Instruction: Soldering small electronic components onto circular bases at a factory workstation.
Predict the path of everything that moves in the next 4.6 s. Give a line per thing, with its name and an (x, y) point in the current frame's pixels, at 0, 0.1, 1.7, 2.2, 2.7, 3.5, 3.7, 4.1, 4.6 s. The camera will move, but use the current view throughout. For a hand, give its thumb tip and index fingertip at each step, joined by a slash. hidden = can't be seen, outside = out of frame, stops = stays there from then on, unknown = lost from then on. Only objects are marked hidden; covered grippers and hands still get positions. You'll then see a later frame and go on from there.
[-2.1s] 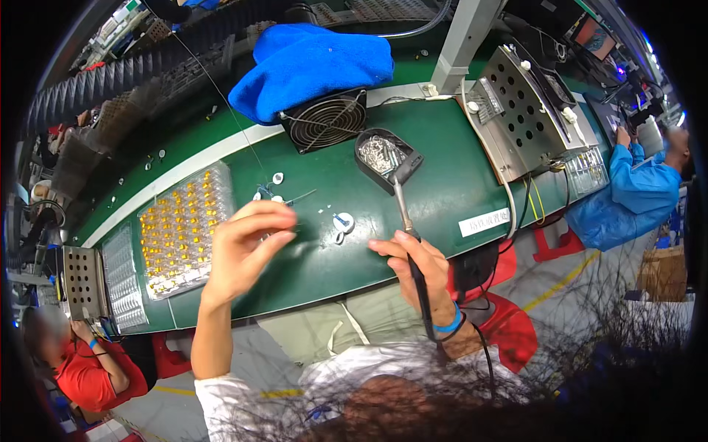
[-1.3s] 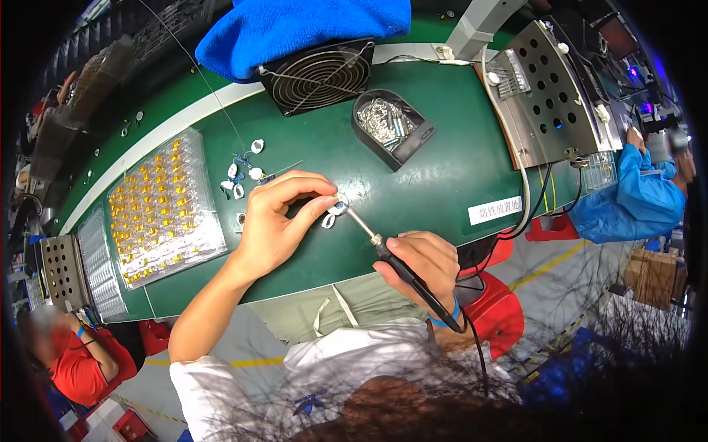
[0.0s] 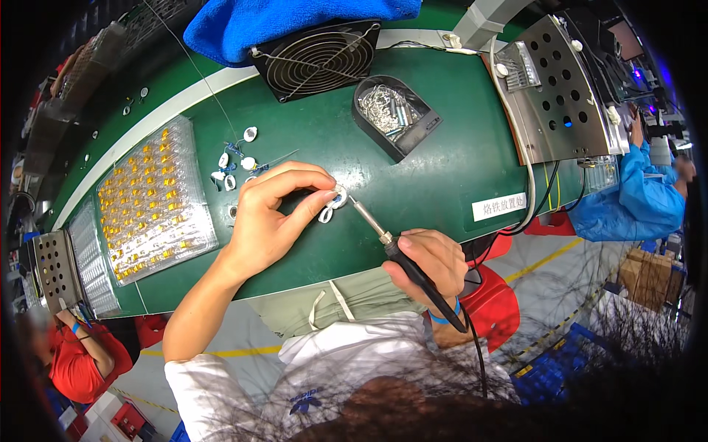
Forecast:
left hand: (327, 197)/(329, 184) (325, 198)/(329, 180) (324, 200)/(329, 151) (324, 200)/(330, 152) (324, 201)/(330, 153) (324, 217)/(314, 188) (320, 209)/(313, 187) (321, 212)/(313, 190) (324, 213)/(317, 192)

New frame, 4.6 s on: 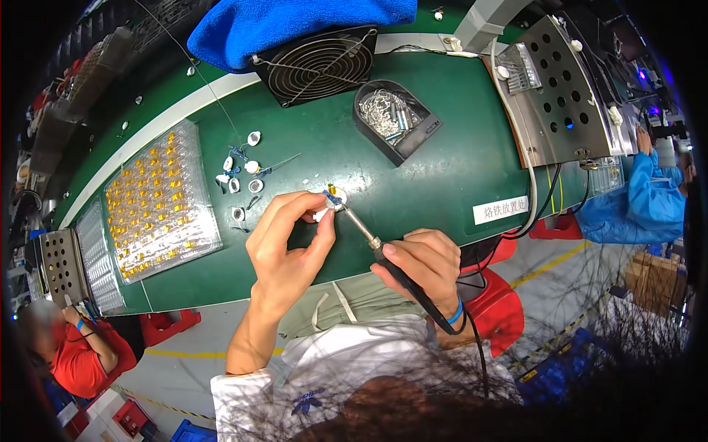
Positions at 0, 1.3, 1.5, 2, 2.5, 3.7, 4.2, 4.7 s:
black-handled soldering iron: (387, 261) (438, 199) (438, 199) (436, 200) (401, 212) (390, 215) (373, 220) (393, 210)
white shell assembly with blue circuit board: (330, 203) (203, 79) (203, 79) (203, 79) hidden hidden hidden hidden
small yellow component: (332, 189) (198, 71) (198, 71) (198, 71) hidden hidden hidden hidden
left hand: (325, 215)/(318, 195) (183, 76)/(190, 58) (245, 55)/(253, 44) (170, 74)/(161, 70) (172, 79)/(171, 75) (318, 209)/(316, 202) (322, 241)/(332, 221) (127, 251)/(120, 240)
right hand: (374, 263)/(388, 246) (418, 203)/(431, 173) (414, 203)/(428, 177) (414, 206)/(431, 180) (397, 210)/(412, 185) (358, 223)/(363, 208) (361, 222)/(344, 205) (362, 219)/(362, 202)

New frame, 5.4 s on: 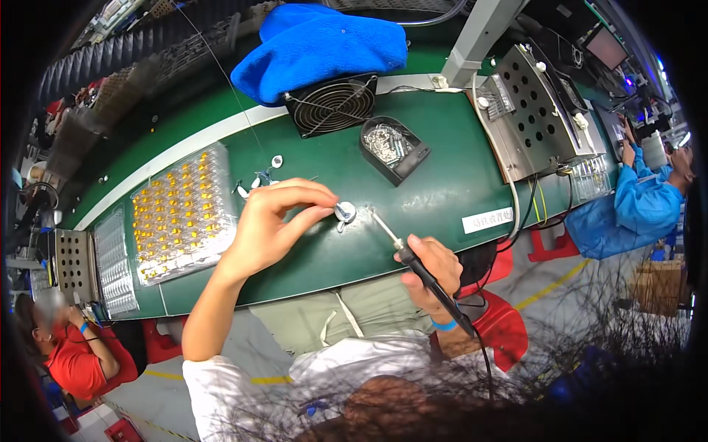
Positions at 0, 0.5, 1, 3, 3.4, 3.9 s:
black-handled soldering iron: (412, 261) (398, 264) (395, 263) (401, 262) stops
left hand: (322, 212)/(328, 200) (339, 217)/(341, 202) (339, 220)/(343, 204) (340, 223)/(346, 196) stops
right hand: (394, 273)/(407, 235) (382, 268)/(399, 248) (382, 272)/(394, 249) (390, 270)/(403, 249) stops

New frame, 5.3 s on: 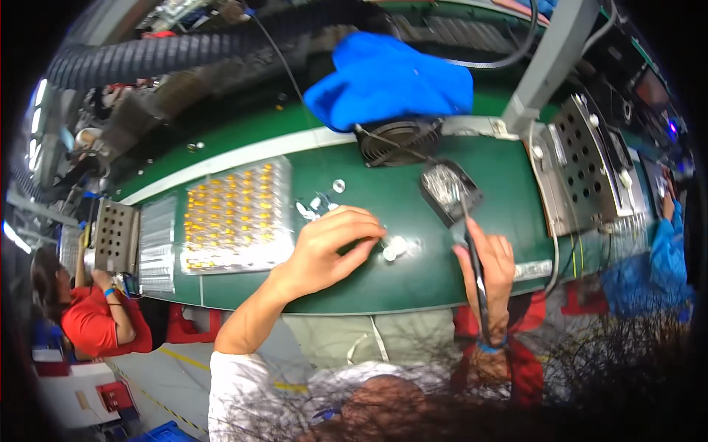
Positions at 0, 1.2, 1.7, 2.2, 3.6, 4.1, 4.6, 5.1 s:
black-handled soldering iron: (471, 245) (468, 261) (445, 268) (449, 266) (442, 265) (426, 268) (435, 262) (441, 257)
white shell assembly with blue circuit board: (391, 248) (297, 100) hidden hidden hidden hidden hidden hidden
left hand: (364, 240)/(373, 230) (259, 176)/(261, 165) (369, 240)/(368, 233) (326, 205)/(325, 197) (379, 249)/(381, 243) (367, 273)/(378, 263) (188, 217)/(188, 206) (196, 198)/(195, 188)
right hand: (456, 251)/(469, 221) (450, 269)/(458, 243) (422, 271)/(425, 263) (424, 270)/(428, 265) (417, 269)/(422, 261) (410, 273)/(406, 265) (412, 272)/(415, 267) (415, 269)/(418, 262)

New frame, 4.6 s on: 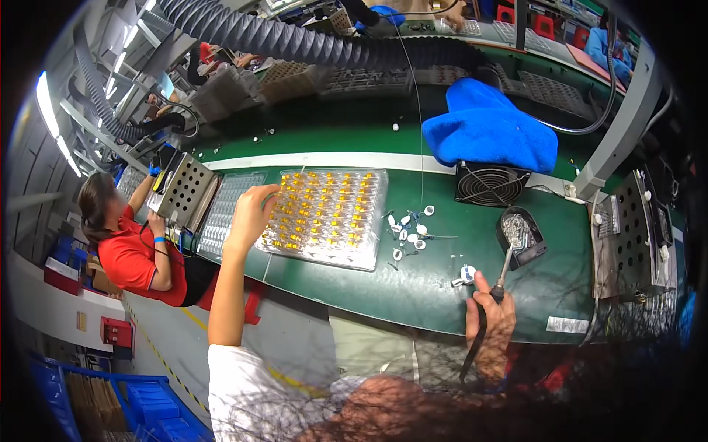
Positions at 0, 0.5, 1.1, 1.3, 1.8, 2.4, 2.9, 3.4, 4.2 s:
black-handled soldering iron: (493, 298) (499, 295) (498, 325) (493, 331) (482, 331) stops
small yellow component: hidden hidden hidden (453, 257) (454, 272) (455, 273) (455, 273) (456, 275) hidden
left hand: (277, 198)/(279, 188) (290, 184)/(291, 174) (453, 260)/(459, 254) (454, 264)/(464, 250) (456, 275)/(467, 257) (457, 274)/(468, 257) (457, 274)/(470, 257) (452, 278)/(473, 258) unknown
right hand: (471, 303)/(476, 298) (474, 301)/(479, 295) (480, 337)/(500, 309) (479, 334)/(498, 315) (469, 331)/(489, 319) stops

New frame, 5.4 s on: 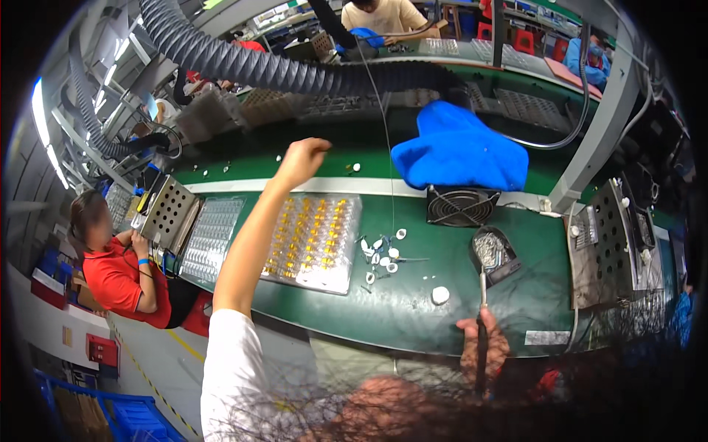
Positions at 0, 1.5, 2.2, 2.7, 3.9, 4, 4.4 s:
black-handled soldering iron: (482, 323) (475, 325) (464, 319) (465, 320) (456, 347) stops
left hand: (324, 155)/(330, 146) (431, 290)/(433, 288) (294, 216)/(298, 207) (285, 198)/(289, 183) (426, 293)/(440, 274) stops
right hand: (473, 325)/(483, 311) (454, 324)/(459, 316) (444, 323)/(447, 313) (442, 323)/(450, 313) (442, 350)/(464, 334) stops

